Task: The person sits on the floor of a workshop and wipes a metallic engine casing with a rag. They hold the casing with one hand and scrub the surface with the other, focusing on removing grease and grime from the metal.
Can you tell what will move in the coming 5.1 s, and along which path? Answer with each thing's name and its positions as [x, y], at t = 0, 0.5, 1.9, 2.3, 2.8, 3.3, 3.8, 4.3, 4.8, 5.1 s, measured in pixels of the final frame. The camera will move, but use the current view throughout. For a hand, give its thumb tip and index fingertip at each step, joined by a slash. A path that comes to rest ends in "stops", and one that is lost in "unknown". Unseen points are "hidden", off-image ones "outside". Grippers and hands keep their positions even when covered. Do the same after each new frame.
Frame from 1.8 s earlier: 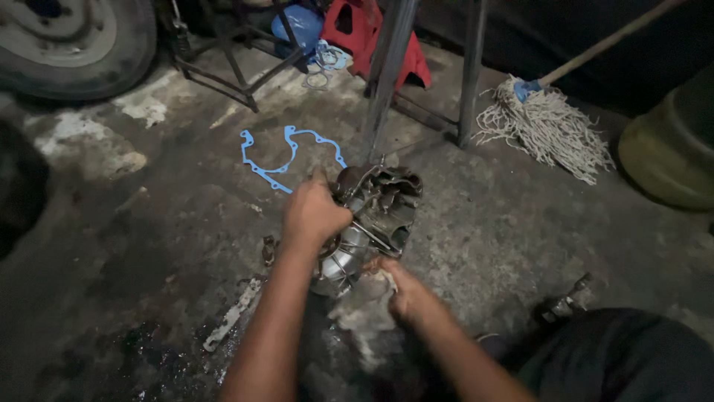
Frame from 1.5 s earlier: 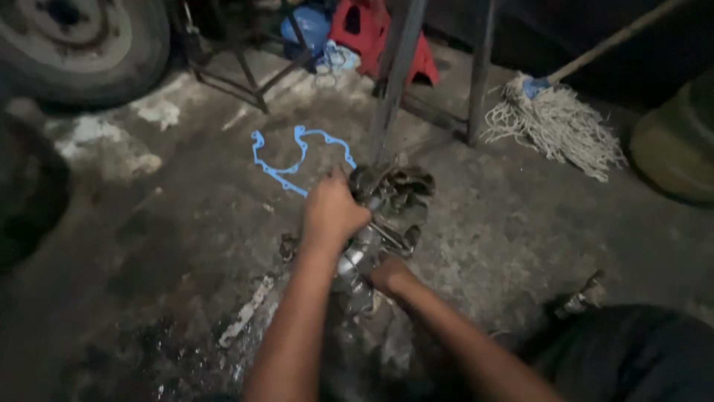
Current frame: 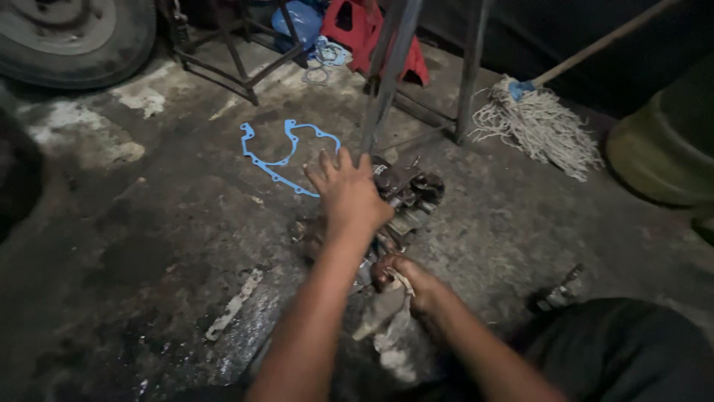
metal engine casing: [382, 218] [387, 216] [402, 246] [392, 238] [387, 232] [384, 231] [386, 237] stops
dirty grey-white rag: [387, 316] [383, 280] [442, 329] [439, 335] [440, 336] [440, 353] [414, 356] [404, 348] [370, 355] [396, 355]
left hand: [384, 206]/[363, 160] [385, 197]/[356, 146] [373, 227]/[360, 203] [373, 209]/[356, 175] [366, 203]/[347, 173] [367, 201]/[348, 183] [381, 206]/[352, 171] [381, 207]/[354, 167] [382, 204]/[355, 167] [387, 206]/[358, 171]
right hand: [382, 267]/[381, 274] [381, 253]/[382, 245] [453, 294]/[447, 271] [424, 293]/[414, 268] [424, 311]/[421, 291] [396, 318]/[396, 302] [406, 321]/[389, 294] [399, 325]/[384, 290] [363, 341]/[354, 317] [377, 324]/[370, 303]

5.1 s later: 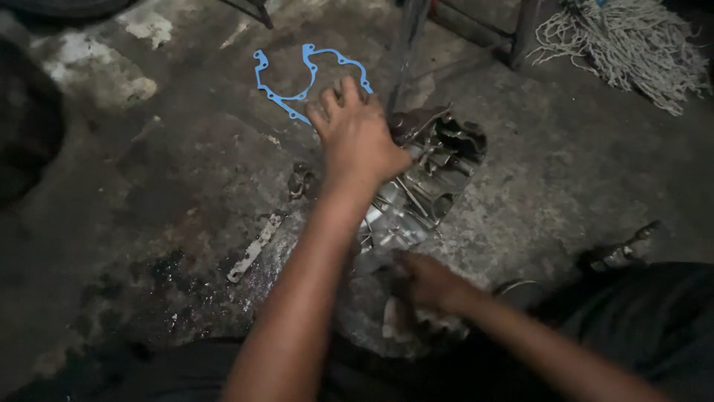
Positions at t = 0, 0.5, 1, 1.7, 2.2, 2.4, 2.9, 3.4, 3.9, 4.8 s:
dirty grey-white rag: [411, 319] [418, 325] [435, 310] [389, 271] [398, 257] [394, 263] [472, 283] [406, 253] [436, 284] [457, 278]
left hand: [406, 152]/[370, 106] [390, 148]/[370, 107] [380, 151]/[360, 125] [370, 157]/[352, 123] [375, 152]/[360, 119] [373, 152]/[354, 122] [371, 151]/[353, 122] [373, 152]/[355, 119] [377, 149]/[351, 120] [384, 152]/[363, 114]
right hand: [391, 285]/[385, 261] [379, 292]/[370, 271] [407, 283]/[397, 255] [395, 305]/[382, 279] [406, 271]/[393, 256] [391, 286]/[381, 272] [407, 268]/[395, 252] [402, 276]/[400, 273] [396, 305]/[385, 286] [393, 291]/[396, 283]

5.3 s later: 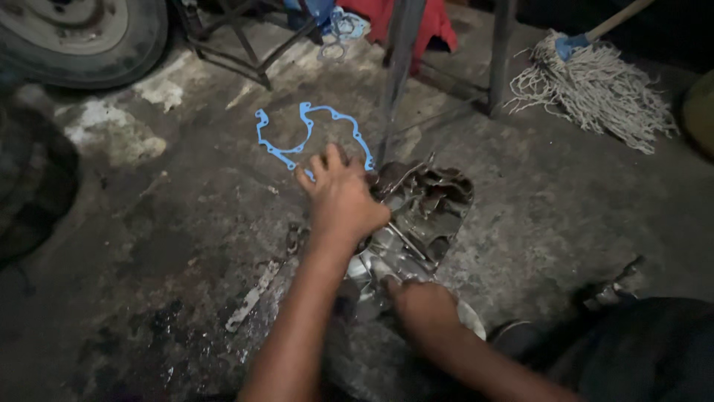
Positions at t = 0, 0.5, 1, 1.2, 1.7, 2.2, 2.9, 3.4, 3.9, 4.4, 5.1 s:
dirty grey-white rag: [464, 318] [447, 321] [443, 338] [442, 346] [438, 351] stops
left hand: [375, 205]/[358, 166] [372, 208]/[355, 175] [368, 211]/[348, 178] [367, 217]/[347, 178] [373, 214]/[355, 180] [385, 213]/[357, 174] [379, 213]/[359, 174] [382, 215]/[362, 176] [385, 215]/[364, 171] [383, 216]/[358, 175] [379, 216]/[357, 167]
right hand: [401, 310]/[390, 285] [385, 298]/[384, 288] [404, 302]/[390, 284] [403, 287]/[401, 271] [395, 293]/[391, 265] [397, 294]/[394, 269] [397, 298]/[391, 273] [386, 292]/[391, 284] [396, 301]/[393, 274] [405, 288]/[406, 269] [412, 283]/[412, 272]

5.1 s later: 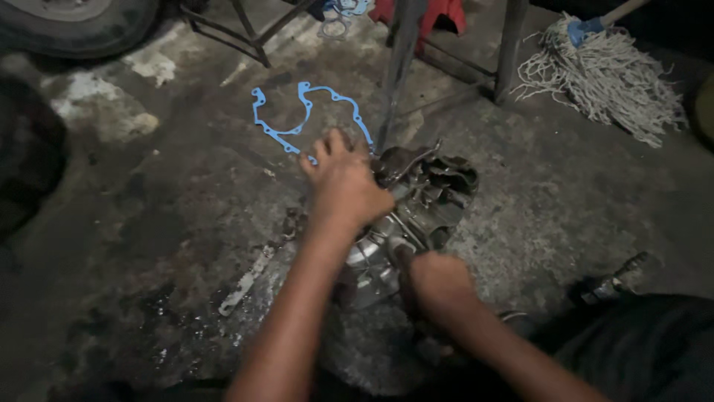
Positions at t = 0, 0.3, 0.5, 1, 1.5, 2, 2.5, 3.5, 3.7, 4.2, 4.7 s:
dirty grey-white rag: [430, 335] [434, 330] [451, 313] [452, 284] [463, 294] [495, 283] [489, 272] [471, 282] [471, 279] [473, 280] [461, 286]
left hand: [380, 197]/[358, 145] [376, 193]/[358, 146] [372, 186]/[350, 150] [373, 191]/[357, 151] [370, 195]/[352, 154] [375, 193]/[356, 154] [374, 184]/[358, 148] [382, 180]/[360, 136] [378, 184]/[357, 138] [383, 188]/[359, 140] [381, 197]/[365, 148]
right hand: [409, 267]/[409, 256] [406, 281]/[406, 267] [431, 287]/[415, 276] [501, 230]/[478, 229] [489, 270]/[498, 239] [578, 240]/[571, 220] [595, 217]/[587, 213] [404, 257]/[390, 229] [399, 251]/[394, 238] [405, 251]/[398, 232] [393, 254]/[390, 250]

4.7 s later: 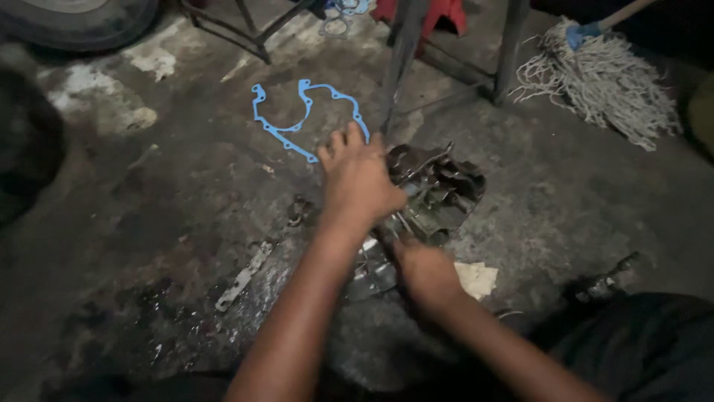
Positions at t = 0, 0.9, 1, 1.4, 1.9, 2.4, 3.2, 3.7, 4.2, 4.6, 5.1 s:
dirty grey-white rag: [469, 284] [410, 297] [421, 306] [419, 315] [421, 318] [425, 318] [423, 326] [457, 305] [432, 314] [431, 309] [443, 286]
left hand: [392, 193]/[376, 144] [385, 187]/[365, 138] [387, 187]/[363, 140] [389, 194]/[372, 148] [392, 192]/[379, 142] [394, 197]/[376, 148] [388, 191]/[370, 144] [377, 196]/[359, 161] [384, 190]/[366, 140] [385, 191]/[363, 137] [383, 183]/[365, 142]
right hand: [400, 251]/[397, 247] [389, 246]/[386, 217] [396, 255]/[383, 231] [416, 269]/[401, 250] [402, 267]/[383, 233] [391, 261]/[379, 227] [404, 275]/[398, 256] [408, 288]/[388, 253] [409, 280]/[391, 261] [415, 282]/[401, 259] [534, 250]/[536, 236]

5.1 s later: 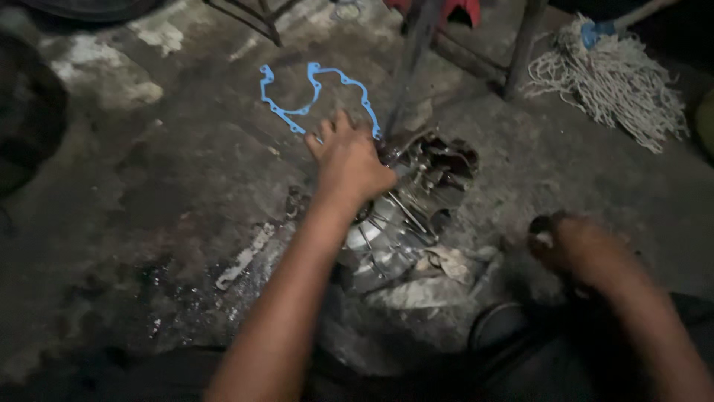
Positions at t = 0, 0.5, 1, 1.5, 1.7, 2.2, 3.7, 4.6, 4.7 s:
dirty grey-white rag: [437, 279] [444, 277] [444, 288] [410, 292] [419, 269] [429, 273] [415, 267] [415, 265] [421, 271]
left hand: [382, 172]/[365, 131] [385, 172]/[366, 132] [387, 178]/[366, 128] [384, 178]/[363, 128] [387, 178]/[368, 133] [386, 178]/[361, 128] [382, 175]/[362, 133] [377, 186]/[353, 139] [369, 183]/[347, 145]
right hand: [530, 246]/[532, 233] [431, 292]/[412, 274] [441, 292]/[436, 283] [390, 240]/[396, 240] [374, 262]/[377, 253] [387, 283]/[379, 259] [383, 289]/[372, 275] [382, 288]/[372, 275] [386, 278]/[377, 264]

